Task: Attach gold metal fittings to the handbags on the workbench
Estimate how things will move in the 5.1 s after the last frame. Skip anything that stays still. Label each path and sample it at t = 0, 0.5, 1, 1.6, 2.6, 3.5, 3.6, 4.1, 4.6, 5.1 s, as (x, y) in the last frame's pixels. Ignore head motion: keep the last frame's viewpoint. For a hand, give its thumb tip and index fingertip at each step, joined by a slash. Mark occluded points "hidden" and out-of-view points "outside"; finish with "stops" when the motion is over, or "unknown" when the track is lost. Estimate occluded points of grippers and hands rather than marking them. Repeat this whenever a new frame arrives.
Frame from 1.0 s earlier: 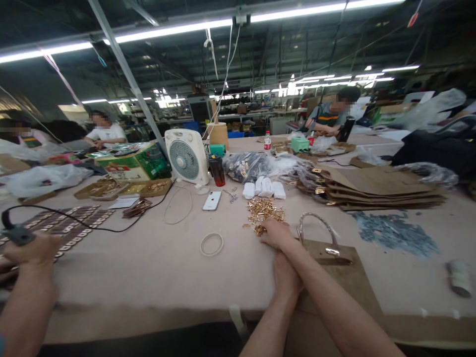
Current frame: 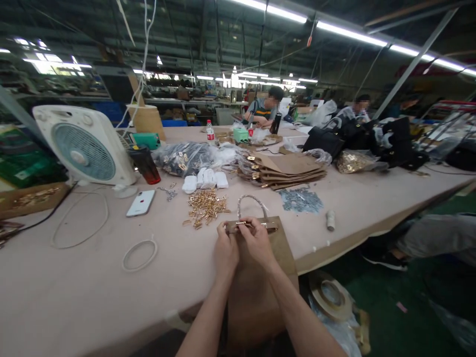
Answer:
small gold metal fitting: (239, 224) (251, 237) (244, 234) (239, 231) (233, 234) (229, 231) (228, 231) (226, 229) stops
left hand: (231, 229)/(228, 222) (229, 227)/(231, 226) (228, 228)/(231, 228) (227, 229)/(228, 225) (226, 232)/(229, 225) (227, 233)/(232, 227) (230, 233)/(231, 227) (228, 234)/(234, 233) stops
right hand: (241, 225)/(240, 221) (251, 239)/(250, 238) (246, 237)/(243, 234) (239, 232)/(238, 226) (233, 238)/(231, 232) (191, 224)/(185, 221) (196, 214)/(192, 211) (213, 198)/(208, 194) (216, 198)/(213, 196) (218, 196)/(215, 194)

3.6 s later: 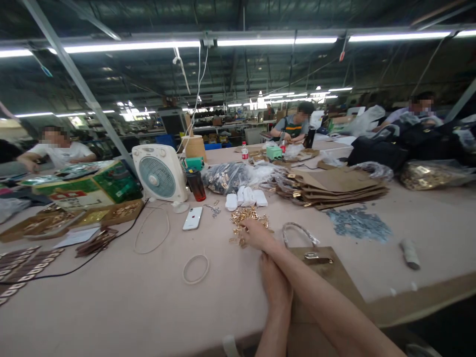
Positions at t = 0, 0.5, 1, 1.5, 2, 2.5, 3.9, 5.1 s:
small gold metal fitting: (278, 253) (275, 251) (276, 251) (274, 250) (273, 250) hidden (301, 258) (301, 260)
small gold metal fitting: hidden hidden hidden (261, 214) (272, 211) (307, 252) (308, 255) (309, 256)
left hand: (280, 256)/(280, 249) (278, 256)/(284, 257) (279, 254)/(285, 257) (279, 255)/(285, 256) (278, 250)/(275, 246) (276, 253)/(266, 240) (304, 263)/(305, 256) (301, 262)/(300, 255)
right hand: (244, 232)/(239, 228) (256, 216)/(251, 212) (259, 216)/(256, 215) (262, 215)/(259, 213) (274, 209)/(271, 208) (312, 252)/(304, 252) (311, 262)/(308, 257) (315, 263)/(311, 259)

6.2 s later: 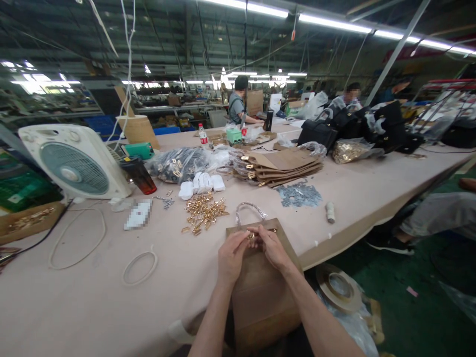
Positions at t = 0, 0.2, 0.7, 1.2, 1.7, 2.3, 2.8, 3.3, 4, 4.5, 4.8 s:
thin white tape roll: (139, 268) (139, 268) (139, 268) (139, 268) (139, 268) (138, 270) (185, 264) (195, 262) (184, 270) stops
small gold metal fitting: (249, 238) (249, 237) (245, 239) (249, 233) (219, 254) stops
small gold metal fitting: (253, 235) (252, 234) (248, 237) (253, 231) (234, 245) (230, 245) (218, 243) (214, 254) (213, 253) (215, 256) (213, 257)
left hand: (248, 240)/(251, 233) (247, 241)/(252, 235) (249, 244)/(246, 229) (249, 243)/(246, 230) (222, 251)/(218, 240) (160, 266)/(155, 262) (192, 280)/(197, 271) (202, 278)/(207, 269) (210, 268)/(215, 263) (209, 267)/(213, 267) (209, 269)/(214, 268)
right hand: (259, 226)/(247, 233) (252, 237)/(245, 237) (252, 239)/(250, 232) (252, 237)/(250, 235) (234, 244)/(234, 239) (230, 245)/(228, 242) (218, 246)/(217, 243) (216, 257)/(213, 259) (214, 264)/(209, 267) (212, 267)/(209, 254) (213, 266)/(210, 268)

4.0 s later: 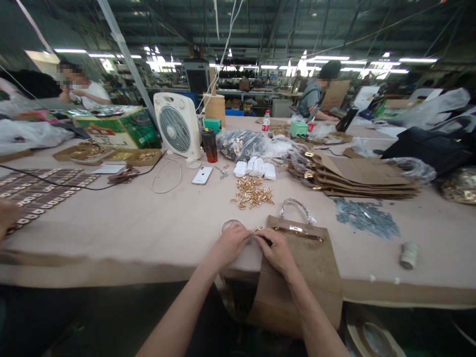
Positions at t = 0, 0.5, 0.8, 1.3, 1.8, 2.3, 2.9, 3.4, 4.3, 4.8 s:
thin white tape roll: (231, 229) (232, 230) (233, 231) (233, 229) (230, 226) (220, 214) (209, 203) stops
small gold metal fitting: (258, 230) (258, 230) (258, 230) (258, 230) (258, 230) (258, 230) (260, 228) (276, 224) (283, 227) (284, 228)
left hand: (252, 238)/(256, 237) (250, 237)/(253, 240) (250, 239)/(253, 241) (246, 238)/(250, 241) (247, 235)/(256, 224) (218, 208)/(222, 190) (257, 225)/(253, 217) (274, 222)/(279, 221) (280, 225)/(283, 220) (285, 229)/(284, 220)
right hand: (257, 237)/(251, 237) (254, 239)/(254, 228) (254, 239)/(252, 239) (253, 238)/(250, 241) (288, 220)/(287, 220) (281, 219)/(280, 220) (286, 218)/(283, 219) (292, 221)/(289, 221) (290, 225)/(287, 225) (291, 227)/(289, 227)

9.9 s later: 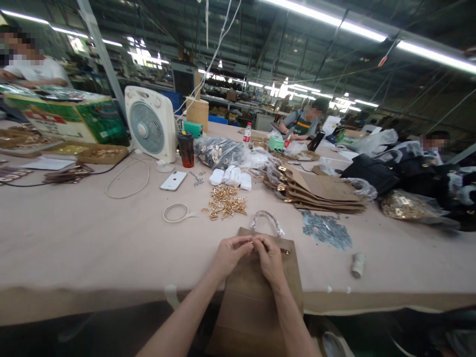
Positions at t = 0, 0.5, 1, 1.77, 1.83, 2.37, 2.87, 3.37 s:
small gold metal fitting: hidden (260, 239) (287, 248) (277, 259) (280, 240) (278, 245) (275, 241) (272, 245)
left hand: (254, 247)/(253, 238) (254, 245)/(255, 238) (258, 251)/(258, 240) (252, 243)/(257, 239) (251, 241)/(256, 237) (240, 229)/(243, 224) (251, 229)/(261, 237) (248, 230)/(256, 236)
right hand: (255, 240)/(252, 245) (264, 238)/(255, 238) (287, 251)/(284, 246) (276, 238)/(273, 235) (277, 240)/(274, 238) (277, 247)/(274, 242) (277, 245)/(274, 239) (277, 249)/(272, 239)

